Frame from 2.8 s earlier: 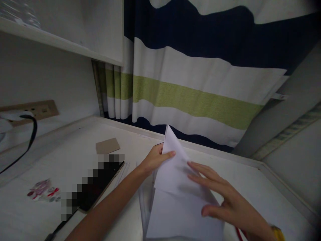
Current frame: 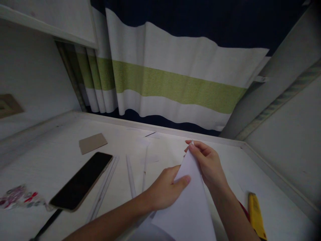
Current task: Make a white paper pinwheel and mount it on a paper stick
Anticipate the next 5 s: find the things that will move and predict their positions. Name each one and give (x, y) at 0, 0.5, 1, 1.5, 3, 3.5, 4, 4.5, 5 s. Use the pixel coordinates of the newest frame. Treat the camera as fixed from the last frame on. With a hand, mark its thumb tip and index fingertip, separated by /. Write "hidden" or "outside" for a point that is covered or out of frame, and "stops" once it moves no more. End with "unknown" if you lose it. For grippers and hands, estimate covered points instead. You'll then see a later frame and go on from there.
white paper sheet: (186, 209) (188, 209) (188, 208) (190, 207) (189, 207) (189, 206) (184, 205) (178, 200) (171, 195)
left hand: (192, 177)/(196, 178) (193, 178)/(196, 182) (193, 177)/(198, 178) (193, 177)/(198, 176) (195, 179)/(195, 186) (195, 178)/(195, 187) (190, 172)/(190, 181) (184, 165)/(185, 171) (177, 158)/(177, 165)
right hand: (189, 145)/(187, 142) (190, 143)/(187, 142) (193, 141)/(188, 143) (193, 142)/(189, 143) (194, 141)/(191, 141) (193, 141)/(188, 144) (186, 146)/(184, 154) (183, 148)/(182, 160) (179, 151)/(179, 167)

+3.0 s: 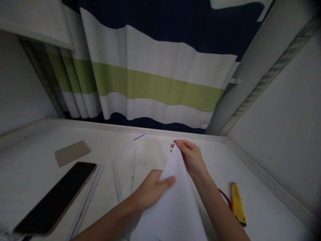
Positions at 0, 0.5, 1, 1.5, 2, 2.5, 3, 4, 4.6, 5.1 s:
white paper sheet: (174, 208) (173, 206) (169, 205) (163, 202) (156, 198) (153, 196) (152, 191) (143, 188) (137, 185) (134, 181)
left hand: (179, 178)/(180, 186) (179, 177)/(180, 187) (174, 172)/(175, 181) (168, 166)/(170, 172) (161, 160)/(163, 166) (157, 155)/(158, 162) (154, 151)/(156, 157) (143, 144)/(146, 147) (137, 140)/(140, 143) (131, 138)/(135, 138)
right hand: (177, 142)/(175, 142) (176, 141)/(172, 144) (170, 147)/(169, 155) (167, 150)/(167, 161) (164, 153)/(164, 168) unknown

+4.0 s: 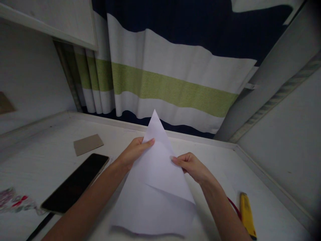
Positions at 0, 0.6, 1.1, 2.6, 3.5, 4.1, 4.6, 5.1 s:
white paper sheet: (155, 183) (150, 180) (147, 176) (146, 166) (212, 219) (178, 210) (182, 213) (181, 216)
red-handled scissors: (234, 208) (234, 208) (234, 208) (234, 208) (227, 203) (223, 200) (229, 202) (199, 187)
left hand: (157, 142)/(159, 145) (151, 137)/(153, 140) (146, 135)/(149, 136) (135, 129)/(140, 127) (179, 190)/(172, 179) (162, 193)/(158, 201) (163, 203)/(162, 189) outside/(175, 194)
right hand: (172, 158)/(176, 172) (172, 162)/(176, 175) (173, 165)/(178, 176) (187, 162)/(190, 168) (226, 163)/(226, 167) (224, 191)/(228, 194) (229, 198)/(231, 203) (203, 193)/(199, 185)

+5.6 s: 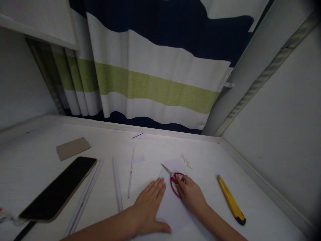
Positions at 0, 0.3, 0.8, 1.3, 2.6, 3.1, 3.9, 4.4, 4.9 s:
white paper sheet: (170, 208) (171, 210) (170, 221) (166, 214) (165, 211) (161, 191) (141, 187) (150, 195) (168, 202)
red-handled scissors: (175, 180) (175, 178) (178, 185) (187, 191) (198, 206) (202, 213) (169, 200) (178, 199) (197, 193)
left hand: (174, 237)/(167, 186) (173, 232)/(167, 187) (170, 218)/(169, 188) (172, 199)/(170, 180) (157, 165)/(156, 161) (154, 146)/(154, 146) (151, 198)/(153, 195) (161, 222)/(167, 228) (155, 205)/(157, 194)
right hand: (178, 184)/(175, 175) (177, 181)/(175, 173) (181, 190)/(178, 180) (192, 194)/(189, 185) (191, 211)/(190, 205) (199, 226)/(192, 212) (160, 197)/(160, 199) (169, 198)/(172, 204) (186, 204)/(192, 199)

